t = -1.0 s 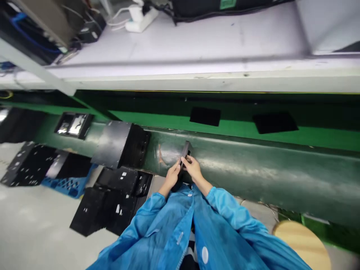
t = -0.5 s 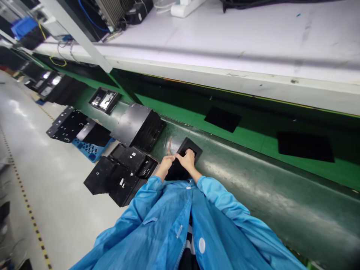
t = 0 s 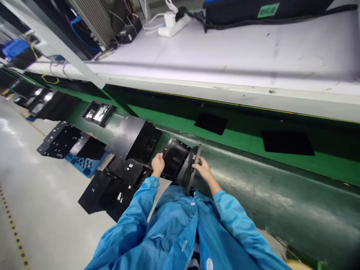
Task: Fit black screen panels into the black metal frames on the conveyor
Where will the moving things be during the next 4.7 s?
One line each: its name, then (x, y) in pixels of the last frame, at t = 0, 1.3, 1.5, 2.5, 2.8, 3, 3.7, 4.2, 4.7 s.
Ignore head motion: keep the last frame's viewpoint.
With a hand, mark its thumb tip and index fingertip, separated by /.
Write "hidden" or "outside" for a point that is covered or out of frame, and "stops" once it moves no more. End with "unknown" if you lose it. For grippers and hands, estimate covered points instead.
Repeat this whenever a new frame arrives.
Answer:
slotted black metal frame: (191, 170) (189, 160) stops
black metal cover plate: (174, 159) (126, 132) stops
black screen panel: (211, 123) (196, 114) (196, 117) (198, 159) (195, 159) (194, 160) (190, 164) stops
right hand: (192, 165)/(194, 158) (206, 119)/(210, 120) (206, 122)/(211, 121) (202, 167)/(203, 167) (203, 165)/(202, 164) (201, 165)/(202, 162) (194, 169)/(197, 165) (190, 166)/(194, 165) (194, 178)/(202, 176)

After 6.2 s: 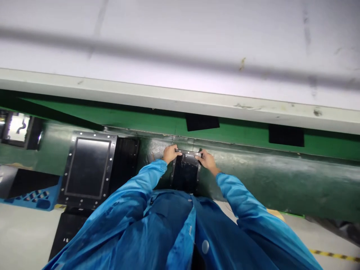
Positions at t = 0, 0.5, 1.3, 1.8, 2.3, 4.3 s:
black metal cover plate: (88, 169) (88, 169) (182, 172) (185, 168) (229, 177) (229, 177)
black metal cover plate: hidden hidden (86, 171) (86, 171) (99, 165) (111, 155)
left hand: (180, 153)/(177, 150) (149, 159)/(139, 150) (171, 172)/(170, 164) (151, 165)/(150, 159) (101, 152)/(80, 147) (75, 177)/(85, 176)
right hand: (195, 156)/(198, 153) (200, 157)/(203, 154) (196, 174)/(193, 176) (199, 174)/(200, 174) (125, 173)/(128, 169) (164, 157)/(169, 165)

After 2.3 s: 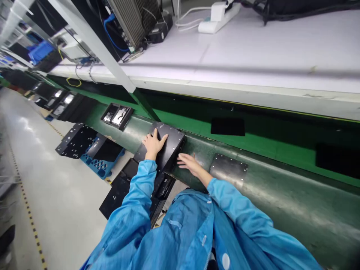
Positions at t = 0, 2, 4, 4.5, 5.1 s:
black screen panel: (228, 126) (228, 126) hidden (234, 131) (239, 183)
black metal cover plate: (160, 146) (167, 143) (148, 145) stops
slotted black metal frame: hidden (208, 172) (224, 183) (222, 179) (222, 179)
left hand: (167, 136)/(155, 130) (155, 142)/(157, 145) unknown
right hand: (178, 155)/(178, 155) (212, 152)/(213, 162) (239, 173)/(247, 175) (231, 171)/(227, 173) (238, 186)/(237, 188)

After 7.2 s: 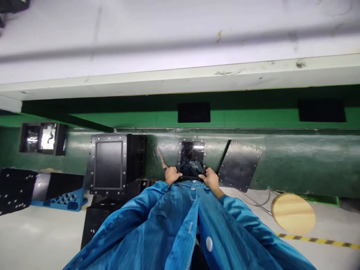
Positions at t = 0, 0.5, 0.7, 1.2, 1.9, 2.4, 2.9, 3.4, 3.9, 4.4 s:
black metal cover plate: (108, 164) (108, 164) (108, 164) (108, 164) (117, 167) (185, 159) (186, 160) (194, 161) (240, 167) (256, 154)
left hand: (181, 174)/(177, 174) (175, 149)/(171, 144) (179, 145)/(176, 141) (179, 142)/(177, 139) (122, 183)/(116, 174) (175, 157)/(173, 154) (175, 161)/(175, 161) (184, 162)/(185, 161) (229, 178)/(222, 166) (142, 153)/(137, 146)
right hand: (200, 175)/(205, 173) (199, 151)/(202, 143) (195, 144)/(197, 139) (194, 140)/(197, 139) (179, 168)/(178, 164) (199, 154)/(198, 155) (197, 157)/(200, 159) (207, 156)/(210, 160) (251, 166)/(257, 169) unknown

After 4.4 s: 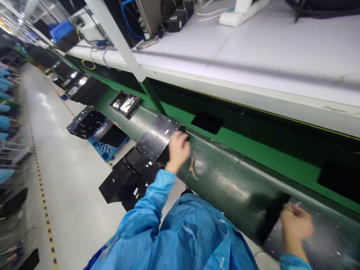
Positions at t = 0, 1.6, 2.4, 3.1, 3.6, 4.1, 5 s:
black screen panel: (207, 122) (207, 122) (207, 122) (175, 103) (208, 115) (265, 180) (232, 191)
black metal cover plate: (159, 138) (206, 169) (165, 139) (161, 140) stops
slotted black metal frame: hidden (211, 162) (225, 179) stops
left hand: (191, 147)/(189, 140) (202, 164)/(202, 165) (152, 129)/(153, 133) (157, 149)/(159, 150) (193, 144)/(194, 146) (218, 164)/(215, 161) unknown

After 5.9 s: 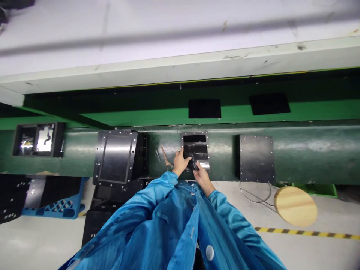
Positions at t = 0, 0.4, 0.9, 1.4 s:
left hand: (191, 158)/(184, 149) (188, 164)/(180, 156) (188, 169)/(182, 170) (184, 170)/(180, 172)
right hand: (196, 159)/(195, 159) (203, 169)/(205, 171) stops

